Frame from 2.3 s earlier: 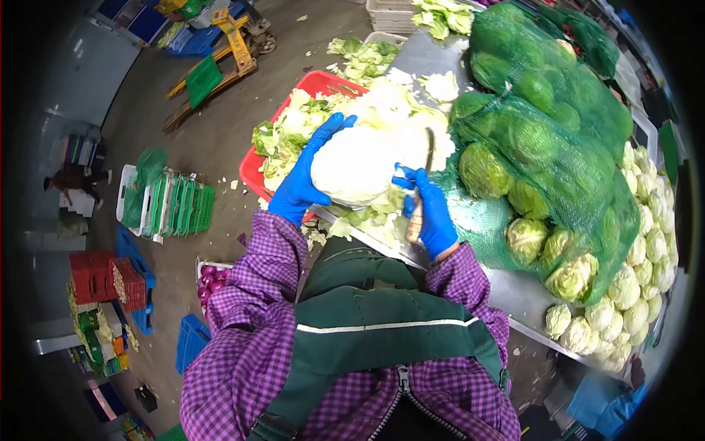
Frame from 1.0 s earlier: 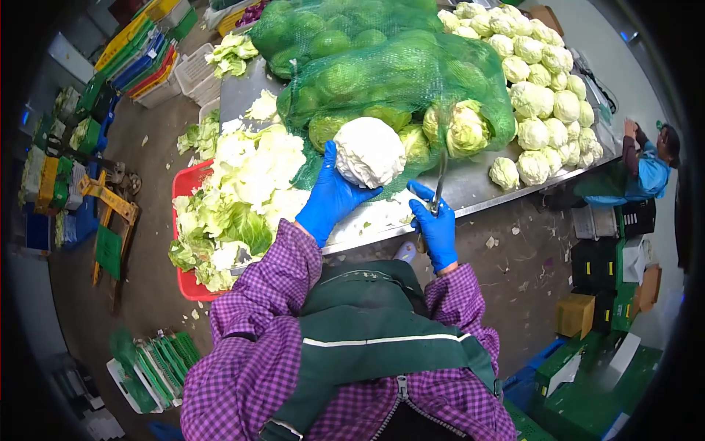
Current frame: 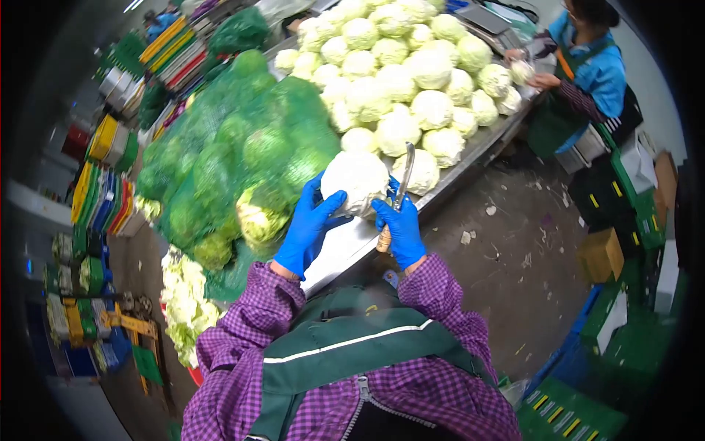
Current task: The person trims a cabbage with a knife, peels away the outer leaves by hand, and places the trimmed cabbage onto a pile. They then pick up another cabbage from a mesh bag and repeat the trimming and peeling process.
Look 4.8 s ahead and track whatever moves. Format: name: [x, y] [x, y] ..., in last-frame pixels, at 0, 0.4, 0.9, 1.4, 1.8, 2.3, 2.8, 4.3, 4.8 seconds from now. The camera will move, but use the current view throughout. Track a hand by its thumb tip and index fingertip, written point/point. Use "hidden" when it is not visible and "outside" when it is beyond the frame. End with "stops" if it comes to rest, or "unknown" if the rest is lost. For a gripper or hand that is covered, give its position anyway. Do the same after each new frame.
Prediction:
curved knife with wooden handle: [399, 196] [440, 168] [399, 114] [357, 68] [282, 185] [206, 254] hidden [205, 312] [193, 316]
trimmed white cabbage: [355, 183] [413, 141] [417, 27] hidden hidden hidden hidden hidden hidden
round green cabbage: [215, 251] [215, 251] [215, 251] [215, 251] [214, 250] [217, 264] [236, 311] [199, 332] [200, 331]
heap of loose cabbage leaves: [185, 292] [185, 292] [185, 292] [185, 292] [185, 292] [185, 292] [181, 314] [170, 330] [170, 330]
left hand: [340, 191]/[332, 175] [408, 155]/[388, 133] [397, 136]/[397, 126] [264, 238]/[263, 230] [228, 251]/[198, 258] [196, 277]/[195, 261] [207, 309]/[195, 296] [187, 338]/[178, 334] [180, 338]/[186, 342]
right hand: [373, 204]/[384, 176] [427, 158]/[427, 159] [415, 29]/[433, 19] [350, 77]/[345, 64] [277, 205]/[270, 196] [207, 276]/[205, 253] [212, 314]/[218, 320] [207, 319]/[199, 308] [197, 330]/[200, 320]

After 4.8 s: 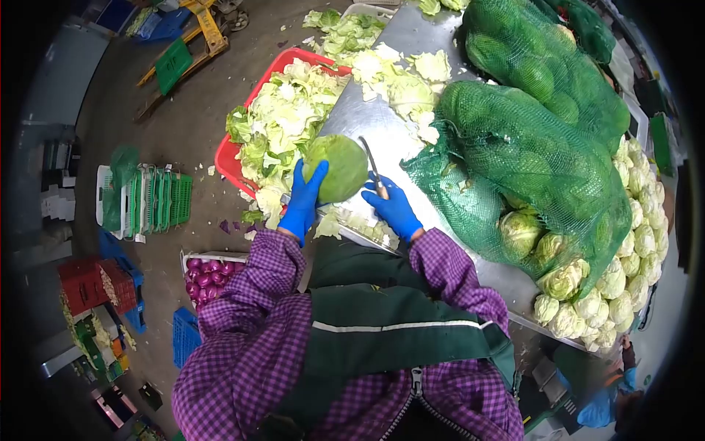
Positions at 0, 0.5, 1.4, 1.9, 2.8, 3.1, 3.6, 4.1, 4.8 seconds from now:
curved knife with wooden handle: [373, 168] [414, 150] [380, 165] [385, 165] [364, 156] [355, 153] [350, 151] [385, 155] [400, 141]
round green cabbage: [335, 168] [361, 153] [360, 163] [363, 169] [327, 178] [320, 174] [316, 172] [318, 177] [352, 161]
left hand: [323, 165]/[305, 160] [354, 163]/[336, 119] [363, 185]/[351, 131] [359, 192]/[355, 137] [325, 200]/[294, 168] [319, 179]/[297, 150] [311, 177]/[299, 152] [312, 183]/[301, 153] [345, 163]/[326, 133]
right hand: [365, 193]/[369, 177] [406, 167]/[406, 154] [385, 198]/[389, 184] [392, 182]/[393, 176] [339, 176]/[347, 161] [349, 186]/[350, 164] [339, 177]/[351, 162] [365, 167]/[370, 165] [390, 150]/[400, 140]

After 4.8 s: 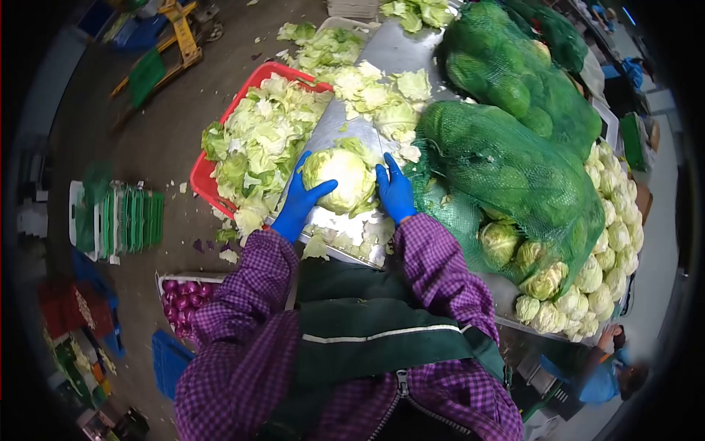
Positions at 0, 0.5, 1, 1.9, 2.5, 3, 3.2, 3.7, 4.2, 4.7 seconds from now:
curved knife with wooden handle: [384, 161] [344, 165] [383, 143] [357, 165] hidden hidden hidden [347, 164] [349, 168] [360, 158]
round green cabbage: [337, 181] [340, 180] [341, 184] [338, 182] [341, 182] [348, 187] [344, 182] [340, 177] [345, 177] [352, 173]
left hand: [335, 185]/[312, 154] [340, 187]/[331, 148] [337, 190]/[323, 148] [335, 188]/[322, 153] [340, 195]/[327, 153] [347, 206]/[337, 161] [338, 199]/[339, 151] [352, 196]/[311, 152] [350, 201]/[318, 146] [358, 192]/[330, 132]
right hand: [376, 170]/[384, 159] [360, 187]/[356, 151] [383, 149]/[390, 134] [371, 180]/[366, 145] [375, 159]/[373, 129] [392, 142]/[398, 128] [368, 156]/[377, 127] [364, 179]/[364, 142] [372, 176]/[368, 140] [371, 172]/[369, 143]

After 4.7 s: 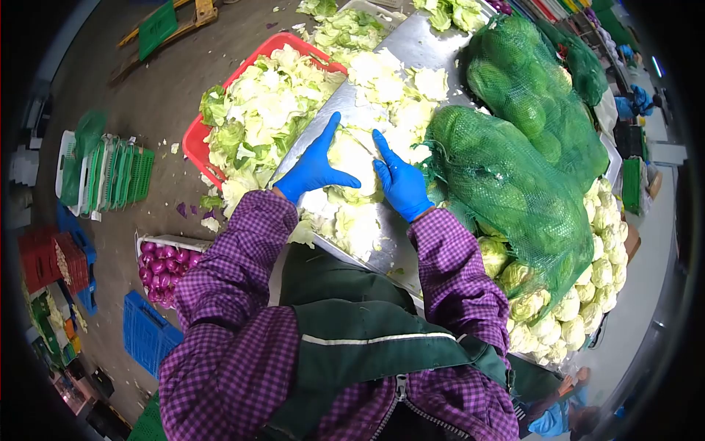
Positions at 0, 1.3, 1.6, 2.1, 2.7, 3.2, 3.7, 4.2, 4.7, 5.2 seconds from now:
curved knife with wooden handle: [366, 149] [391, 133] [423, 155] [398, 129] [400, 144] [384, 157] [379, 173] [378, 173] [380, 162] [377, 157]
round green cabbage: [354, 163] [353, 171] [349, 167] [362, 172] [347, 171] [352, 183] [342, 173] [334, 163] [343, 176] [346, 177]
left hand: [358, 184]/[338, 116] [353, 191]/[329, 142] [342, 179]/[324, 136] [361, 193]/[347, 140] [351, 189]/[326, 144] [360, 205]/[341, 152] [345, 180]/[317, 143] [323, 165]/[311, 137] [355, 202]/[334, 148] [350, 199]/[339, 150]
right hand: [374, 166]/[378, 135] [379, 170]/[382, 150] [408, 174]/[411, 162] [399, 152]/[402, 137] [379, 170]/[384, 170] [369, 164]/[379, 152] [352, 186]/[384, 159] [351, 182]/[373, 158] [364, 175]/[368, 162] [368, 162]/[371, 154]

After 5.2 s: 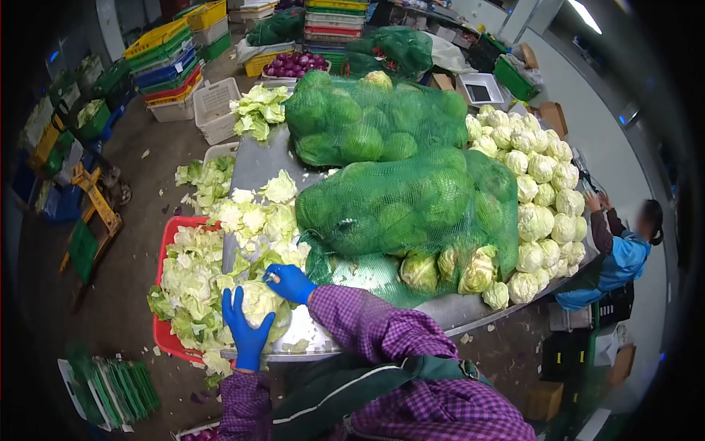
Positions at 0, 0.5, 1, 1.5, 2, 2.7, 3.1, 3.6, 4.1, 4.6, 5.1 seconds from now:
curved knife with wooden handle: [271, 276] [259, 271] [258, 270] [285, 255] [273, 277] [268, 258] [260, 288] [247, 295] [272, 250] [262, 264] [252, 279]
round green cabbage: [259, 304] [237, 299] [234, 295] [239, 297] [230, 298] [236, 305] [244, 305] [249, 306] [254, 307] [255, 306] [252, 315]
left hand: [272, 317]/[238, 291] [237, 302]/[211, 285] [229, 295]/[210, 286] [242, 303]/[211, 291] [216, 305]/[211, 297] [252, 325]/[210, 285] [260, 315]/[211, 299] unknown
right hand: [267, 284]/[267, 276] [267, 299]/[265, 287] [263, 299]/[260, 278] [279, 264]/[282, 264] [267, 291]/[270, 273] [266, 278]/[264, 271] [265, 295]/[257, 278] [261, 300]/[245, 281] [281, 266]/[278, 254] [263, 285]/[251, 272] [262, 302]/[262, 288]

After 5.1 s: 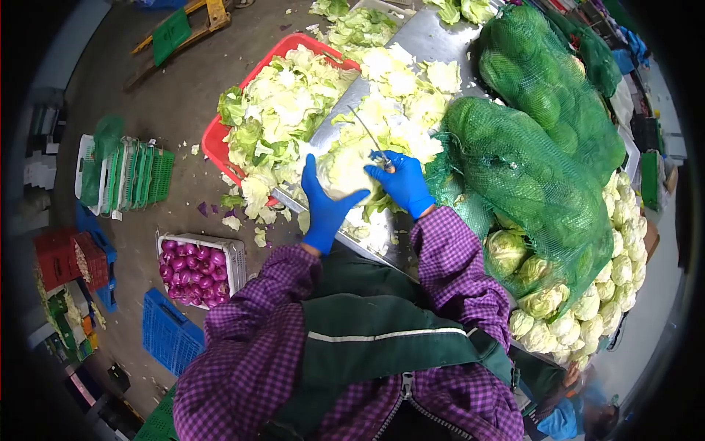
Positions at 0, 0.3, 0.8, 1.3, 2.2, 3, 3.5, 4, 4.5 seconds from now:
curved knife with wooden handle: [372, 140] [422, 131] [389, 149] [363, 162] [350, 154] [436, 137] [395, 136] [383, 149] [365, 154]
round green cabbage: [344, 174] [319, 168] [315, 148] [328, 149] [347, 152] [326, 175] [344, 169] [354, 174] [353, 165]
left hand: [360, 191]/[310, 160] [317, 178]/[301, 156] [319, 167]/[287, 136] [307, 148]/[327, 139] [359, 177]/[328, 118] [330, 179]/[303, 147] [313, 148]/[343, 148] [359, 201]/[328, 149] [358, 186]/[337, 135]
right hand: [367, 170]/[374, 155] [393, 151]/[396, 148] [376, 150]/[384, 149] [334, 179]/[365, 146] [365, 171]/[372, 133] [421, 135]/[444, 125] [375, 166]/[377, 151] [375, 170]/[379, 157] [372, 172]/[381, 140]

